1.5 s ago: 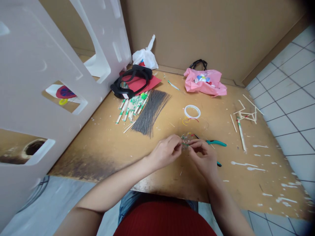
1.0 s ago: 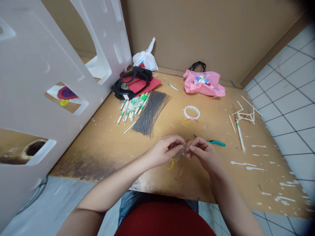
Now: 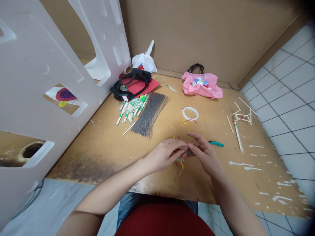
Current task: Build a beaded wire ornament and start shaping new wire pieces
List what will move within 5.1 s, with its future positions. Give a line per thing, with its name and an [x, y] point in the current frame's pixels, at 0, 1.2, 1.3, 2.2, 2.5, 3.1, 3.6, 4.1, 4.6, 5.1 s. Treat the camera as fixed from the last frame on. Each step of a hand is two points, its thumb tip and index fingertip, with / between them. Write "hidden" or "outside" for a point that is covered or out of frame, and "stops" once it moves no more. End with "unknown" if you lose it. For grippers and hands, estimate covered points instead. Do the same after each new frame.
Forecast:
beaded wire ornament with colored ties: [182, 157] [179, 156] [178, 156] [182, 150] [180, 152] [179, 160] [182, 153] [183, 156] stops
left hand: [184, 151]/[189, 150] [183, 149]/[183, 150] [181, 146]/[183, 144] [183, 151]/[181, 152] [180, 147]/[185, 145] [182, 149]/[184, 148] [178, 148]/[181, 149] [180, 149]/[181, 148] stops
right hand: [189, 146]/[187, 135] [181, 153]/[181, 153] [182, 150]/[182, 150] [183, 148]/[187, 147] [185, 150]/[189, 151] [187, 152]/[184, 154] [192, 153]/[195, 154] [192, 151]/[194, 149] [191, 155]/[188, 152] [189, 151]/[190, 150]

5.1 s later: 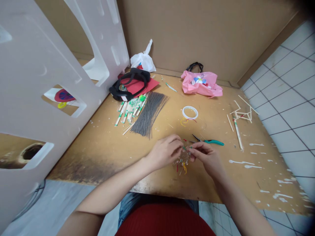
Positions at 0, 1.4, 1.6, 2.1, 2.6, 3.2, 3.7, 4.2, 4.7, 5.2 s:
left hand: [181, 149]/[183, 149] [182, 147]/[183, 145] [181, 148]/[181, 148] [182, 150]/[182, 151] [182, 149]/[184, 148] [184, 150]/[184, 147] [182, 151]/[182, 150] [183, 154]/[183, 156] [184, 158]/[184, 159] [188, 156]/[188, 153]
right hand: [189, 151]/[190, 149] [184, 146]/[186, 145] [183, 147]/[185, 146] [183, 147]/[187, 147] [186, 149]/[190, 149] [187, 149]/[190, 149] [184, 151]/[189, 150] [188, 150]/[191, 150] stops

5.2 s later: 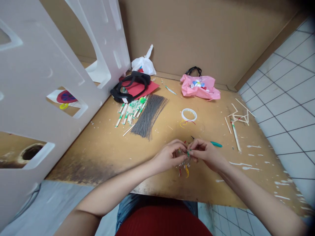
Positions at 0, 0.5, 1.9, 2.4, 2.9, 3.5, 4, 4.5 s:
beaded wire ornament with colored ties: [184, 161] [185, 163] [183, 160] [184, 160] [184, 160] [185, 158] [183, 155] [182, 146]
left hand: [187, 157]/[187, 154] [185, 156]/[186, 154] [186, 154]/[187, 152] [185, 155]/[188, 155] [184, 155]/[187, 156] [184, 154]/[184, 154] [179, 149]/[183, 149] [174, 137]/[172, 135]
right hand: [188, 152]/[192, 151] [188, 153]/[191, 152] [191, 158]/[186, 158] [192, 160]/[186, 161] [190, 159]/[187, 161] [190, 158]/[190, 160] [191, 159]/[191, 160] unknown

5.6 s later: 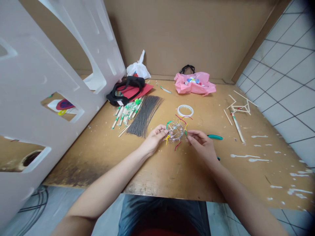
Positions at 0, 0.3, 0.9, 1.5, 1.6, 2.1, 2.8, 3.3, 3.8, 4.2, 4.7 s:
beaded wire ornament with colored ties: [176, 132] [176, 131] [179, 135] [179, 136] [179, 135] [180, 133] [183, 132] [179, 134] [177, 138] [179, 137] [177, 140]
left hand: [170, 131]/[167, 131] [170, 130]/[167, 130] [173, 134]/[173, 134] [169, 130]/[167, 127] [168, 130]/[167, 126] [170, 130]/[169, 128] [181, 147]/[178, 117] [170, 138]/[168, 131] [167, 138]/[164, 129] [167, 139]/[166, 135] [166, 140]/[164, 137]
right hand: [188, 137]/[187, 133] [187, 138]/[185, 137] [182, 143]/[184, 134] [183, 151]/[183, 147] [185, 147]/[186, 147] [191, 143]/[191, 142] [193, 140]/[191, 139] [190, 140]/[189, 137] [187, 143]/[188, 131] [192, 139]/[189, 137] [189, 138]/[190, 137]

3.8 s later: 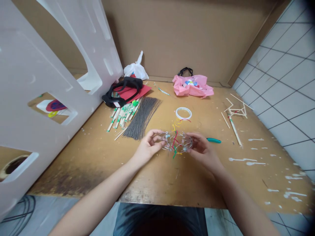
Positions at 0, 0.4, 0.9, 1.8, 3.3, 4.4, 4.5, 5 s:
beaded wire ornament with colored ties: [176, 142] [178, 142] [176, 145] [176, 145] [175, 146] [179, 147] [178, 151] [184, 140]
left hand: [166, 143]/[163, 134] [166, 144]/[165, 140] [165, 145]/[163, 141] [164, 148]/[162, 144] [169, 146]/[173, 143] [177, 160]/[179, 137] [176, 160]/[182, 141] [175, 157]/[178, 150]
right hand: [187, 148]/[187, 135] [191, 144]/[189, 141] [189, 143]/[189, 141] [187, 146]/[189, 144] [179, 165]/[173, 133] [176, 168]/[176, 130] [176, 168]/[172, 135] [184, 137]/[177, 136]

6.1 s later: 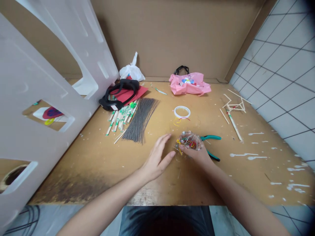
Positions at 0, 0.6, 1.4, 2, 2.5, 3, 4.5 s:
left hand: [174, 157]/[174, 138] [179, 159]/[178, 141] [172, 149]/[177, 141] [175, 145]/[178, 142] [176, 152]/[182, 149] [178, 154]/[190, 146] [175, 156]/[185, 145]
right hand: [179, 146]/[181, 138] [179, 142]/[179, 134] [181, 144]/[182, 141] [180, 145]/[183, 144] [178, 147]/[180, 146] [181, 146]/[181, 144] [179, 150]/[179, 148]

